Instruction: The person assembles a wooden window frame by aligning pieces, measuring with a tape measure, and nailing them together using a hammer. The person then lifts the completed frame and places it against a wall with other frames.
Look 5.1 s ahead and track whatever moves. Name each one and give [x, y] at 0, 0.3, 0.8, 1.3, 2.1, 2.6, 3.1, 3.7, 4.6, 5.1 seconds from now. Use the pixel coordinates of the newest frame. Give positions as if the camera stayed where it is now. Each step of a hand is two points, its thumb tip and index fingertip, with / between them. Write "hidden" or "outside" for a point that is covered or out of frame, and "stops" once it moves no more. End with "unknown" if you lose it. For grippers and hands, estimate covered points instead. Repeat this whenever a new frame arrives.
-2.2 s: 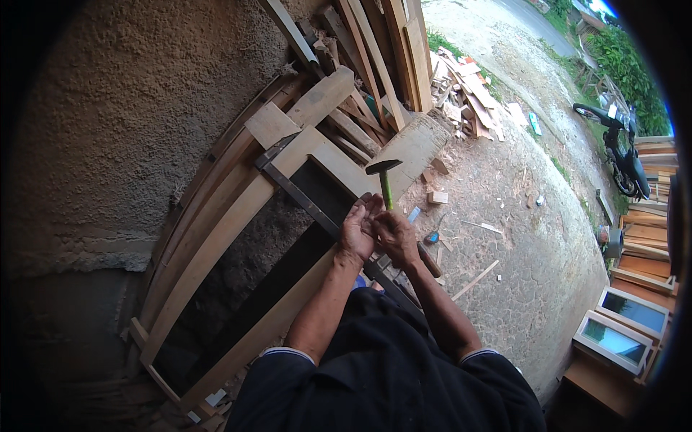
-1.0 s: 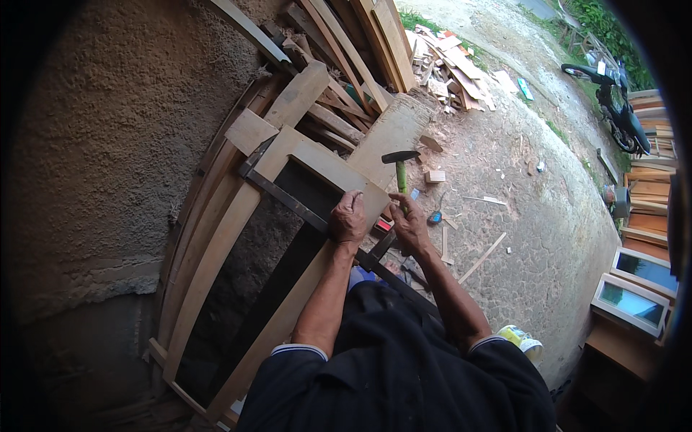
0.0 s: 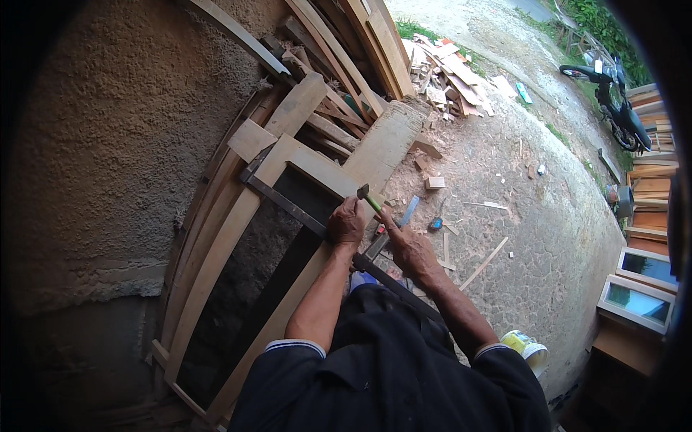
green-handled hammer: [376, 208] [375, 206] [381, 203] [377, 207] [381, 210] [384, 199] [361, 161] [336, 156] [304, 126] [299, 127]
small metal nails: hidden hidden hidden hidden hidden hidden [337, 174] [315, 187] hidden hidden
left hand: [358, 201]/[356, 198] [356, 201]/[355, 198] [349, 160]/[344, 163] [349, 162]/[346, 164] [349, 162]/[346, 165] [349, 161]/[345, 166] [334, 177]/[336, 165] [307, 180]/[314, 175] [300, 154]/[300, 156] [301, 154]/[301, 158]
right hand: [399, 240]/[385, 209] [399, 239]/[385, 208] [401, 237]/[385, 207] [404, 244]/[387, 211] [404, 240]/[387, 209] [402, 236]/[391, 203] [357, 196]/[358, 186] [329, 182]/[333, 182] [308, 148]/[311, 146] [308, 150]/[302, 136]

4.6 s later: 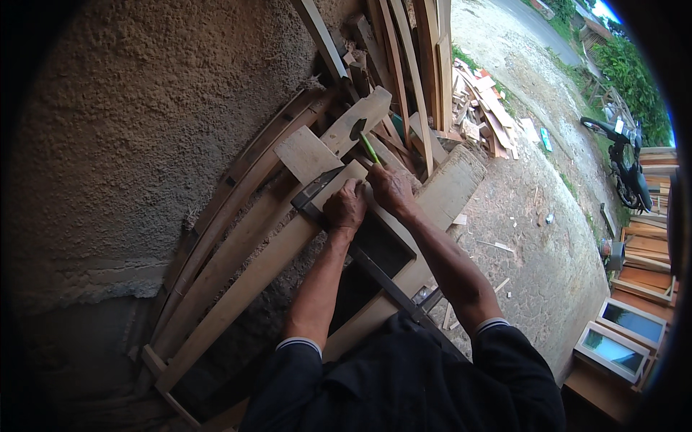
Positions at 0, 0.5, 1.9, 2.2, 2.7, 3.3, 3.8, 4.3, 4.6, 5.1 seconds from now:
green-handled hammer: [371, 152] [367, 154] [380, 185] [383, 183] [383, 180] [379, 183] [384, 179] [375, 180] stops
left hand: [362, 184]/[358, 184] [363, 183]/[358, 186] [346, 181]/[342, 183] [345, 183]/[341, 183] [345, 183]/[341, 183] [345, 181]/[342, 183] [327, 179]/[344, 173] [354, 196]/[352, 179] [346, 197]/[352, 190] [358, 199]/[361, 198]
right hand: [372, 178]/[373, 176] [373, 183]/[370, 165] [401, 215]/[393, 186] [399, 214]/[394, 185] [399, 217]/[393, 187] [400, 220]/[389, 190] [380, 214]/[376, 199] [367, 214]/[369, 209] [370, 204]/[370, 203] [366, 202]/[367, 201]

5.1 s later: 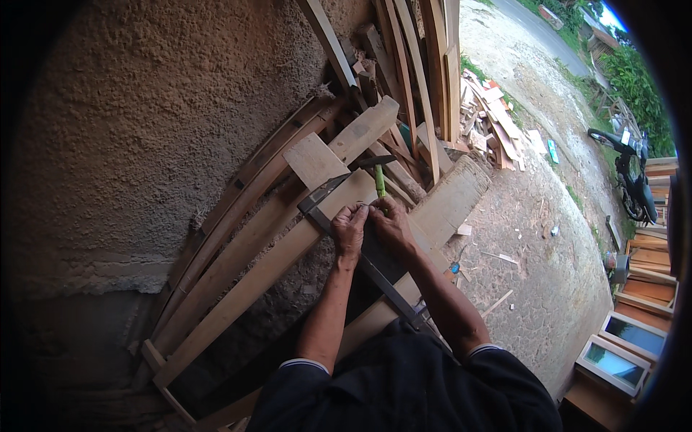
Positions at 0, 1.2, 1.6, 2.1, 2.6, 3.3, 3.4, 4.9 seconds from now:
green-handled hammer: [379, 183] [380, 199] [378, 199] [380, 193] [379, 201] [377, 204] [377, 206] [391, 185]
small metal nails: [364, 205] hidden hidden hidden hidden hidden hidden [351, 199]
left hand: [363, 206]/[366, 205] [360, 195]/[357, 195] [361, 193]/[359, 195] [348, 195]/[346, 189] [348, 197]/[347, 193] [348, 198]/[348, 194] [348, 199]/[348, 195] [358, 195]/[356, 196]
right hand: [371, 209]/[371, 208] [398, 233]/[392, 205] [401, 236]/[389, 204] [401, 232]/[392, 203] [399, 232]/[390, 205] [400, 238]/[387, 208] [400, 240]/[387, 210] [386, 213]/[384, 205]

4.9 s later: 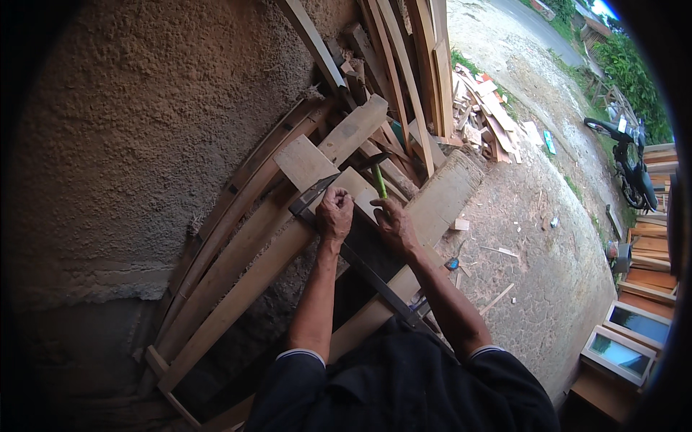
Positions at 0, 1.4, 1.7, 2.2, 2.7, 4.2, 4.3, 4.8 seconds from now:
green-handled hammer: [381, 184] [368, 189] [368, 185] [367, 191] [366, 197] [452, 209] stops
left hand: [349, 194]/[347, 196] [350, 188]/[349, 188] [340, 191]/[340, 189] [338, 192]/[338, 190] [339, 193]/[338, 192] [382, 240]/[369, 215] [406, 263]/[395, 234] [423, 279]/[427, 246]
right hand: [377, 212]/[375, 203] [391, 226]/[380, 194] [391, 221]/[381, 190] [390, 224]/[379, 195] [390, 224]/[379, 195] [450, 249]/[451, 243] [451, 280]/[448, 278] [448, 291]/[445, 291]

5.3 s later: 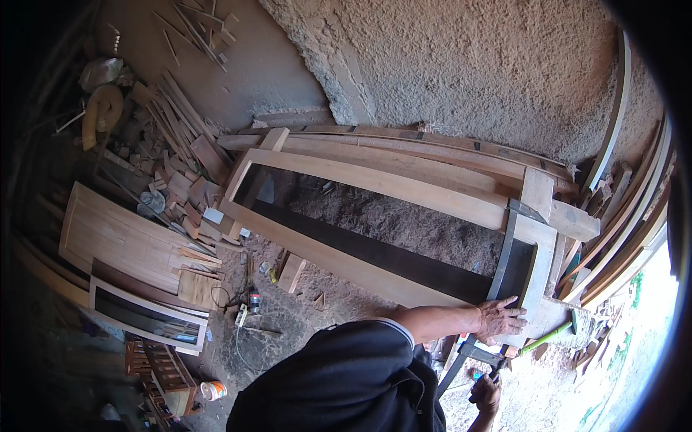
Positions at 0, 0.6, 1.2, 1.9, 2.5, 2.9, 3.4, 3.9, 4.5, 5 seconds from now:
long metal bar clamp: [487, 302] [470, 342] [468, 341] [457, 346] [434, 367] [435, 368] [438, 375] [491, 370] [555, 336] [554, 319]
left hand: [489, 345]/[519, 331] [484, 342]/[511, 328] [484, 338]/[513, 324] [464, 318]/[457, 331] [490, 323]/[480, 323] [483, 330]/[482, 317] [468, 333]/[476, 320] [524, 310]/[514, 318] [513, 316]/[517, 303] [400, 305]/[404, 301]
right hand: [479, 374]/[486, 360] [476, 370]/[492, 366] [472, 370]/[491, 365] [471, 365]/[488, 357] [477, 357]/[486, 349] [475, 361]/[494, 359] [484, 374]/[485, 369] [450, 396]/[465, 398] [526, 358]/[528, 364] [530, 348]/[541, 351]

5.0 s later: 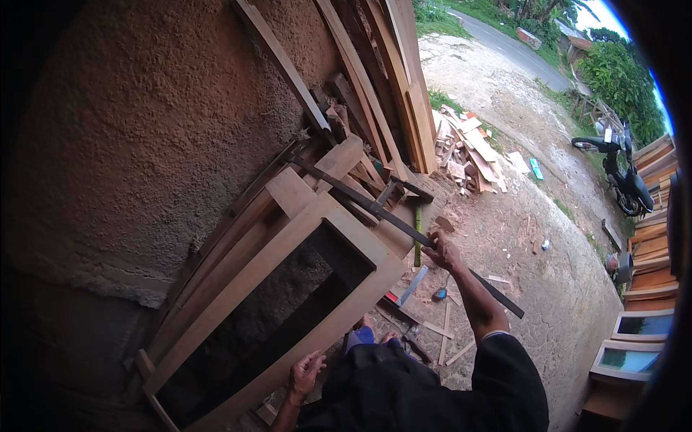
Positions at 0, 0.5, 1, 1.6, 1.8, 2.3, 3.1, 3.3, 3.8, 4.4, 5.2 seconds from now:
long metal bar clamp: [400, 225] [402, 225] [440, 223] [440, 223] [440, 223] [440, 223] hidden hidden hidden hidden hidden
wooden window frame with glass pane: [265, 319] [260, 321] [249, 335] [277, 325] [271, 330] [435, 358] [605, 354] [620, 348] [631, 327] [659, 283] hidden
left hand: [318, 359]/[319, 352] [247, 404]/[262, 394] unknown
right hand: [424, 249]/[433, 238] [426, 246]/[433, 234] [258, 285]/[259, 271] [205, 292]/[227, 281] [186, 306]/[215, 288] outside [603, 405]/[607, 394] [625, 374]/[628, 369] unknown

